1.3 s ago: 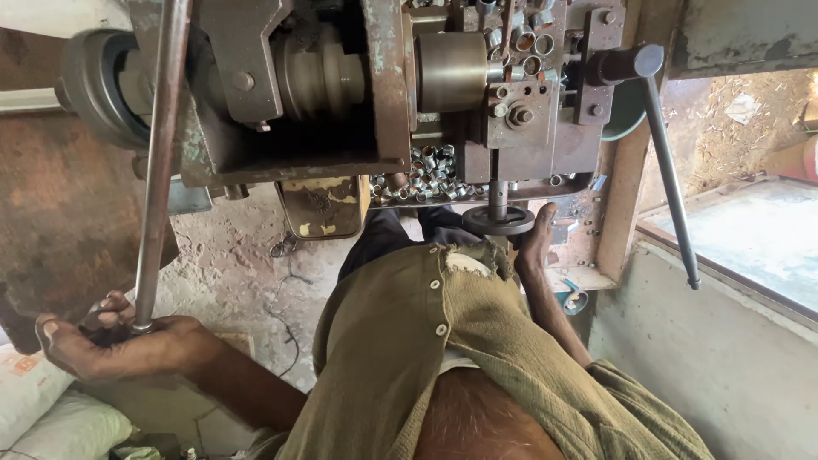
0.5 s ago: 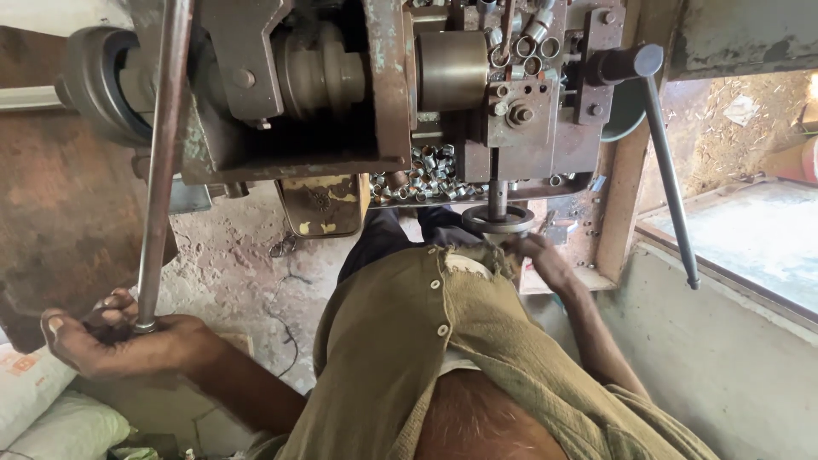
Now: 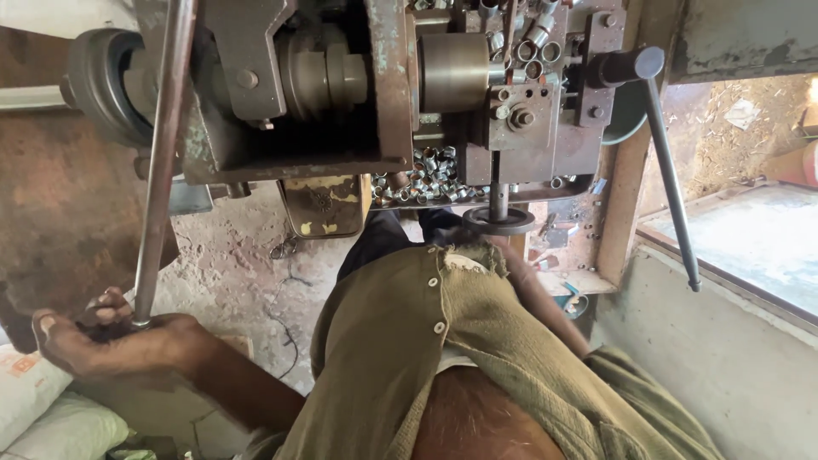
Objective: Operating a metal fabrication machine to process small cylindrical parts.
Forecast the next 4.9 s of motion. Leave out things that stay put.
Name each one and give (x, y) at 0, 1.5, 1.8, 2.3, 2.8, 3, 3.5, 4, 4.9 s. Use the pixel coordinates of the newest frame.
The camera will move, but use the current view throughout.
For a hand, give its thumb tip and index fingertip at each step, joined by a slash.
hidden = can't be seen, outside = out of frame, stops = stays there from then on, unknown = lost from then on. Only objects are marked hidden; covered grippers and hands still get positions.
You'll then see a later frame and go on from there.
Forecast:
left hand: (54, 329)/(49, 307) (103, 319)/(64, 313) (104, 313)/(60, 320) (118, 311)/(87, 314) (95, 328)/(63, 316) (92, 316)/(55, 315) (97, 326)/(59, 320) (102, 308)/(59, 317) (118, 307)/(93, 321)
right hand: (473, 240)/(463, 226) (554, 200)/(513, 217) (479, 234)/(471, 224) (486, 242)/(478, 226) (525, 232)/(508, 234) (492, 220)/(486, 216) (557, 206)/(515, 213) (560, 209)/(515, 220) (493, 220)/(476, 218)

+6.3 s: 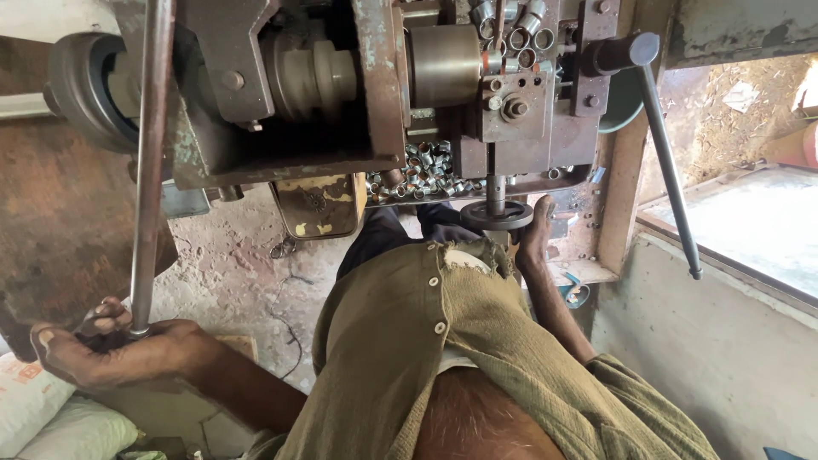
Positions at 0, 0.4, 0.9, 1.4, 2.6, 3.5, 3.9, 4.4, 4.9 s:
left hand: (75, 353)/(56, 318) (60, 342)/(58, 311) (116, 319)/(85, 324) (77, 345)/(59, 317) (62, 350)/(60, 318) (106, 321)/(72, 326) (93, 342)/(61, 322) (98, 323)/(54, 324) (58, 340)/(54, 313)
right hand: (550, 199)/(513, 216) (460, 229)/(457, 225) (474, 221)/(472, 208) (509, 233)/(501, 233) (555, 210)/(511, 222) (484, 223)/(471, 216) (511, 220)/(505, 212) (552, 203)/(512, 209) (555, 201)/(516, 222)

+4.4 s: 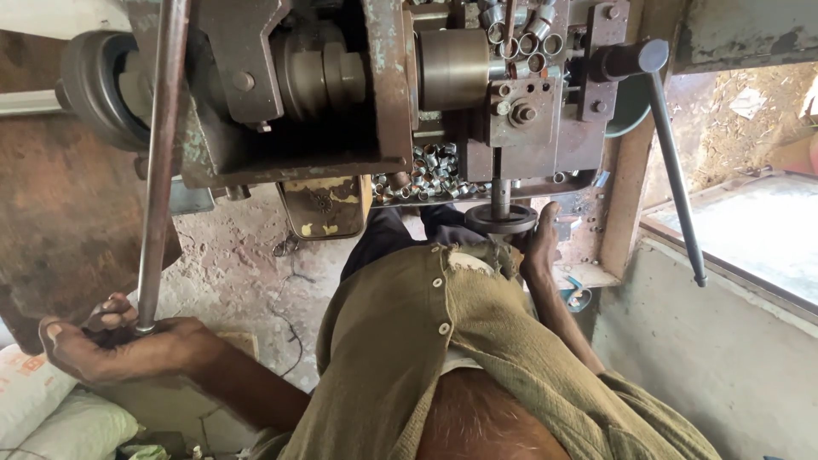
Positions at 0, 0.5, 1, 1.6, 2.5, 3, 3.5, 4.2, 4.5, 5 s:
left hand: (104, 320)/(60, 321) (64, 337)/(61, 310) (74, 341)/(67, 313) (56, 338)/(51, 310) (60, 334)/(61, 310) (112, 335)/(67, 322) (85, 341)/(74, 317) (102, 334)/(70, 314) (71, 332)/(61, 309) (98, 342)/(72, 318)
right hand: (556, 206)/(516, 211) (558, 204)/(520, 224) (513, 219)/(506, 230) (476, 230)/(464, 223) (558, 208)/(520, 211) (559, 206)/(518, 219) (521, 230)/(511, 237) (512, 238)/(497, 240) (508, 234)/(487, 222) (558, 205)/(518, 215)

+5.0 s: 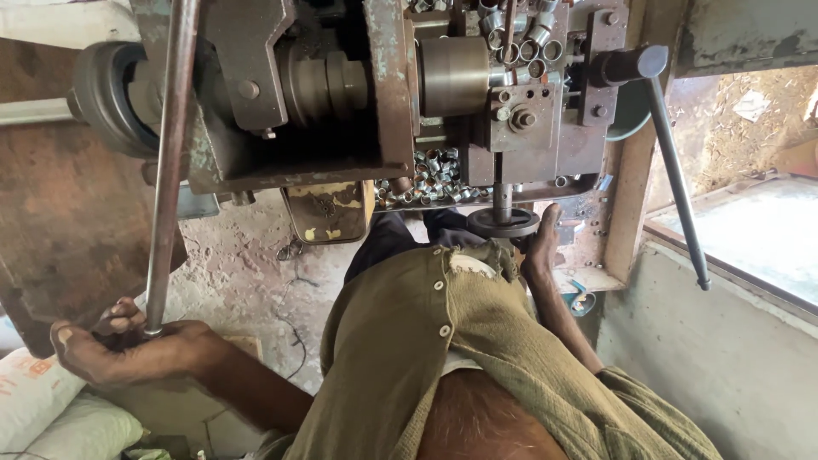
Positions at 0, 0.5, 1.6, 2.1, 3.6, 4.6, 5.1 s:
left hand: (102, 345)/(77, 322) (114, 334)/(81, 323) (80, 340)/(75, 311) (110, 338)/(78, 325) (132, 317)/(104, 321) (84, 338)/(78, 311) (116, 327)/(82, 319)
right hand: (558, 210)/(519, 220) (526, 225)/(504, 238) (522, 237)/(504, 239) (549, 223)/(519, 240) (492, 230)/(487, 222) (554, 217)/(523, 232) (563, 207)/(521, 217)

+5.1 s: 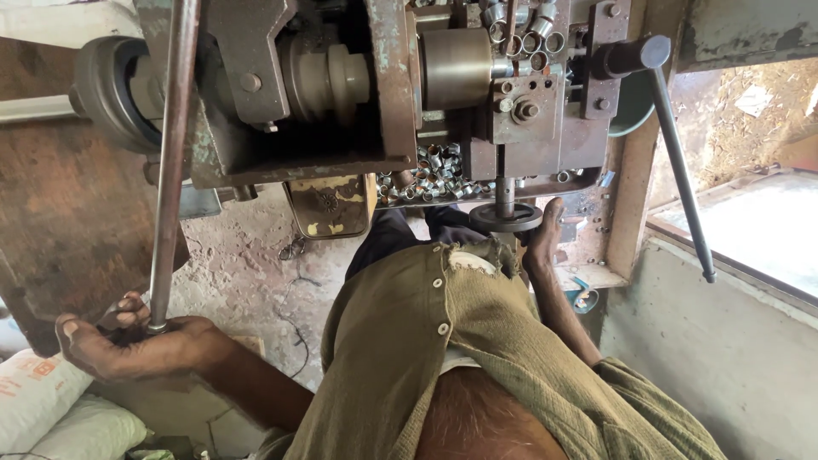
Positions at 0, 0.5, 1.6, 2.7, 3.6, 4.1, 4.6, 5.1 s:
left hand: (111, 327)/(76, 319) (88, 340)/(71, 310) (72, 332)/(66, 304) (98, 343)/(78, 317) (124, 312)/(96, 323) (106, 320)/(71, 322) (114, 321)/(75, 323) (99, 341)/(81, 314)
right hand: (562, 203)/(520, 214) (464, 241)/(460, 221) (497, 220)/(486, 218) (540, 214)/(515, 233) (474, 224)/(481, 227) (486, 231)/(475, 223) (561, 205)/(522, 213) (561, 203)/(518, 216)

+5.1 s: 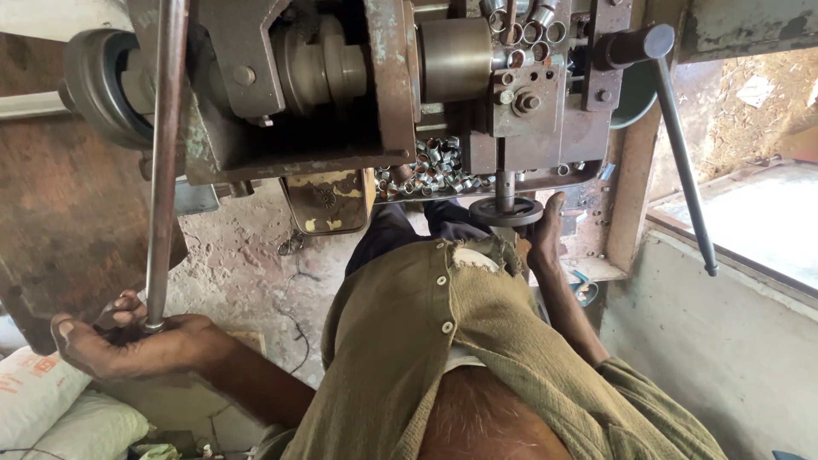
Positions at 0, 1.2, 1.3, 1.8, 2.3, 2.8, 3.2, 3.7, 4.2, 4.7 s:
left hand: (95, 340)/(77, 312) (111, 326)/(71, 319) (109, 337)/(79, 314) (103, 343)/(81, 315) (82, 342)/(77, 312) (108, 328)/(77, 318) (117, 321)/(81, 325) (108, 328)/(73, 318) (86, 343)/(70, 312) (82, 335)/(76, 307)
right hand: (563, 197)/(520, 210) (499, 227)/(484, 229) (518, 229)/(508, 224) (543, 209)/(518, 218) (568, 197)/(527, 213) (487, 219)/(475, 221) (502, 230)/(492, 226) (482, 232)/(480, 223) (522, 223)/(510, 225) (571, 196)/(533, 218)

